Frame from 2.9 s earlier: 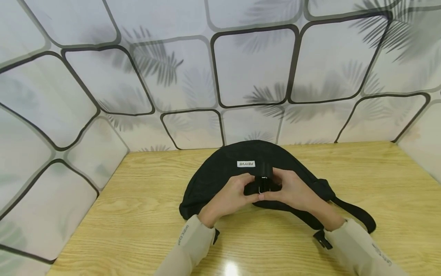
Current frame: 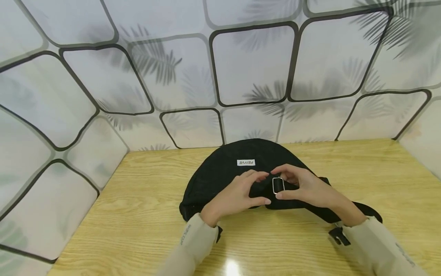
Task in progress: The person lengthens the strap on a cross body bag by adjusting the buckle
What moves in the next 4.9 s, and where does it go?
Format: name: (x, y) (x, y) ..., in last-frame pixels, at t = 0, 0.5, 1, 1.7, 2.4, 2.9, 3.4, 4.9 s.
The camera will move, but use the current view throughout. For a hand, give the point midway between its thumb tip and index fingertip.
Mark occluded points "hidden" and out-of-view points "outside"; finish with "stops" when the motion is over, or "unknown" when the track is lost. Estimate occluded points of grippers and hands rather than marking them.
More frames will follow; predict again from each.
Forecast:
left hand: (268, 187) (278, 185) (274, 185) (275, 186) (277, 188) (272, 184) (277, 191) (275, 185)
right hand: (273, 183) (280, 181) (286, 190) (285, 184) (277, 184) (283, 187) (279, 184) (271, 184)

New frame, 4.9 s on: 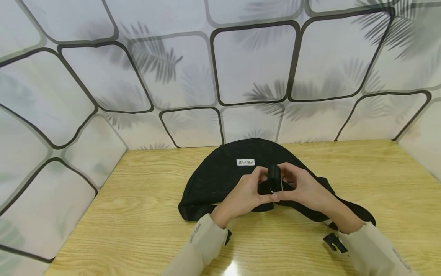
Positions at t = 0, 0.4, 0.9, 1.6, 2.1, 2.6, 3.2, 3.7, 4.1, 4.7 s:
left hand: (275, 185) (274, 187) (274, 193) (270, 197) (266, 199) (260, 201) (267, 202) (280, 202) (277, 206) (263, 210)
right hand: (270, 184) (275, 186) (280, 190) (294, 191) (305, 197) (311, 200) (330, 188) (346, 198) (345, 202) (360, 197)

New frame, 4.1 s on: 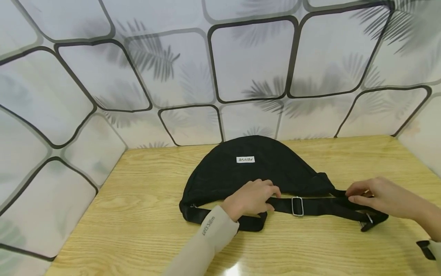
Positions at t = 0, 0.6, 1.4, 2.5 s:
left hand: (276, 204) (263, 208) (250, 219) (203, 226)
right hand: (345, 198) (360, 193) (365, 189) (369, 192)

